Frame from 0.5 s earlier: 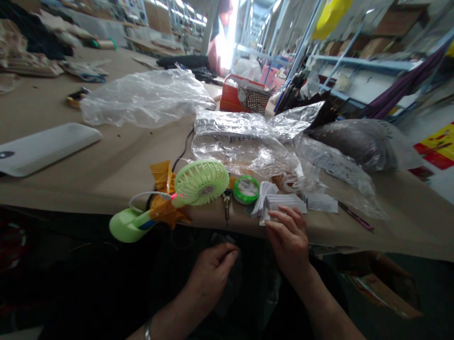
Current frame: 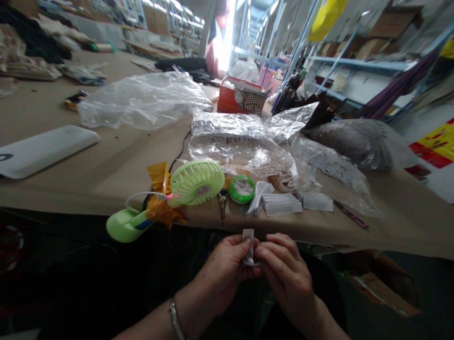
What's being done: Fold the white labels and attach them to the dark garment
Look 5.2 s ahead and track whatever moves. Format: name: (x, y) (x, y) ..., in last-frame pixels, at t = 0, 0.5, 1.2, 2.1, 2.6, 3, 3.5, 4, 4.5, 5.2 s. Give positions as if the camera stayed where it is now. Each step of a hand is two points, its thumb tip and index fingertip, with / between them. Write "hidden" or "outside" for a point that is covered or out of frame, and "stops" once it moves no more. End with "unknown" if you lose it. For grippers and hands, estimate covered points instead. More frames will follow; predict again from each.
white fabric labels: (248, 246) (246, 266) (249, 273) (243, 271) (242, 279) (236, 270) (233, 277) (239, 284) (236, 283) (227, 249)
left hand: (257, 239)/(258, 241) (254, 245)/(255, 246) (261, 248)/(266, 253) (254, 249)/(253, 253) (256, 255)/(259, 257) (246, 253)/(248, 254) (248, 253)/(251, 259) (254, 261)/(256, 274) (251, 259)/(254, 272) (235, 254)/(239, 265)
right hand: (268, 259)/(260, 251) (282, 225)/(277, 219) (257, 279)/(248, 284) (315, 229)/(310, 218) (269, 278)/(259, 276) (246, 286)/(233, 290) (248, 289)/(239, 283) (254, 261)/(249, 241) (252, 263)/(246, 245) (231, 245)/(236, 252)

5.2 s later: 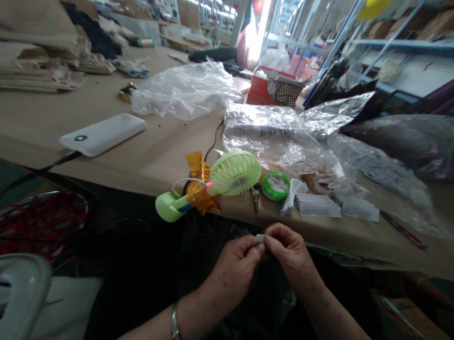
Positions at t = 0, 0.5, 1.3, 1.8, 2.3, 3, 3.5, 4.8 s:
white fabric labels: (260, 242) (255, 229) (254, 226) (252, 237) hidden hidden hidden hidden
white fabric labels: hidden hidden hidden hidden hidden (279, 244) (276, 256) (276, 266)
left hand: (269, 248)/(273, 260) (254, 228)/(260, 234) (251, 222)/(258, 232) (251, 228)/(257, 239) (248, 247)/(254, 243) (288, 232)/(289, 236) (286, 241)/(288, 245) (294, 248)/(288, 256)
right hand: (265, 239)/(268, 246) (259, 226)/(259, 232) (259, 222)/(259, 227) (263, 235)/(262, 232) (289, 221)/(290, 208) (297, 262)/(288, 259) (317, 226)/(310, 221) (344, 233)/(353, 219)

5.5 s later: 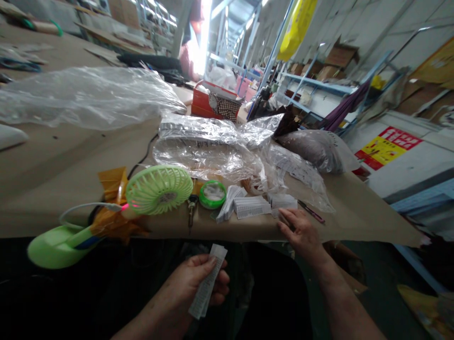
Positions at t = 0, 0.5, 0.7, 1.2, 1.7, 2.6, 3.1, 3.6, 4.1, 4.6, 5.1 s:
white fabric labels: (208, 281) (209, 286) (210, 287) (203, 282) (201, 284) (206, 312) (195, 298) (187, 291) (189, 249) (189, 246) (189, 245)
left hand: (224, 257)/(223, 265) (224, 260)/(223, 270) (224, 261)/(224, 269) (214, 264)/(215, 263) (210, 258)/(211, 264) (225, 285)/(224, 304) (211, 276)/(216, 284) (199, 268)/(205, 277) (187, 252)/(195, 254) (184, 245)/(191, 253) (185, 241)/(192, 250)
right hand: (280, 223)/(279, 213) (281, 213)/(283, 221) (291, 217)/(288, 221) (213, 294)/(201, 297) (209, 302)/(195, 306) (221, 295)/(210, 280) (206, 278)/(201, 255) (199, 259)/(202, 263) (192, 246)/(194, 252) (194, 243)/(194, 248) (195, 240)/(193, 244)

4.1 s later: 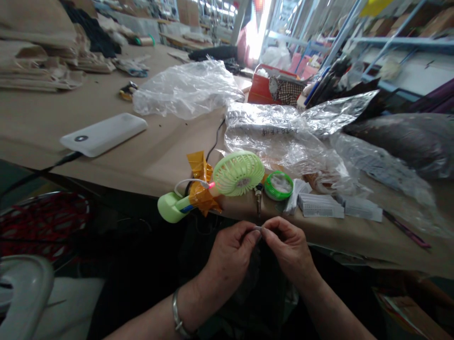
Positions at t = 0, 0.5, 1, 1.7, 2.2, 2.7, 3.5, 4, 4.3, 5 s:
white fabric labels: (259, 231) (259, 228) (259, 228) (251, 252) hidden hidden hidden hidden hidden hidden
white fabric labels: hidden hidden hidden hidden hidden hidden (287, 247) (282, 259) (287, 266) (281, 262)
left hand: (259, 233)/(265, 237) (255, 227)/(261, 235) (256, 223)/(262, 233) (253, 237)/(258, 237) (253, 253)/(258, 251) (258, 261)/(264, 262) (298, 236)/(299, 239) (290, 242)/(293, 245) (300, 245)/(305, 249) (297, 246)/(297, 250)
right hand: (263, 229)/(263, 235) (264, 227)/(263, 231) (264, 224)/(262, 227) (289, 235)/(283, 237) (293, 193)/(289, 189) (296, 224)/(294, 209) (305, 266)/(297, 263) (323, 228)/(317, 221) (308, 261)/(299, 263) (322, 253)/(320, 235)

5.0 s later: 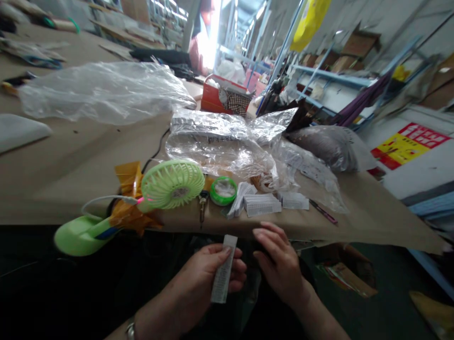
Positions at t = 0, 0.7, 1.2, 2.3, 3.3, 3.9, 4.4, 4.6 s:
white fabric labels: (224, 269) (224, 275) (215, 272) (219, 294) (211, 284) (204, 252) (202, 241) (201, 240)
left hand: (238, 249)/(240, 253) (235, 253)/(238, 259) (225, 255)/(227, 255) (235, 270)/(236, 294) (225, 262)/(229, 274) (211, 256)/(215, 265) (199, 239)/(205, 246) (199, 238)/(205, 245)
right hand: (260, 250)/(257, 234) (300, 230)/(298, 229) (224, 286)/(213, 288) (234, 281)/(220, 261) (227, 261)/(224, 241) (207, 248)/(212, 253) (205, 238)/(206, 244) (206, 237)/(206, 242)

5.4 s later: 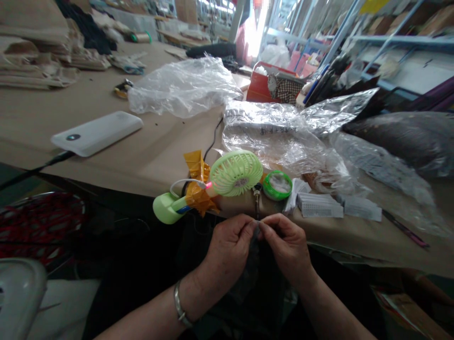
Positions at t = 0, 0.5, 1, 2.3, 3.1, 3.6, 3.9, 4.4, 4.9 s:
white fabric labels: hidden hidden (300, 216) (278, 271) (271, 269) (273, 269) (264, 267) (259, 269) (268, 289)
left hand: (255, 227)/(261, 237) (257, 249)/(261, 247) (280, 245)/(285, 252) (290, 246)/(297, 254) (284, 250)/(286, 257) (286, 251)/(291, 259) (276, 251)/(277, 252) (273, 251)/(276, 256) (285, 270)/(286, 290)
right hand: (261, 228)/(261, 231) (294, 225)/(296, 206) (308, 235)/(302, 236) (288, 281)/(280, 286) (349, 235)/(355, 217) (332, 262)/(330, 262) (273, 274)/(263, 276) (271, 281)/(267, 268) (277, 269)/(264, 251)

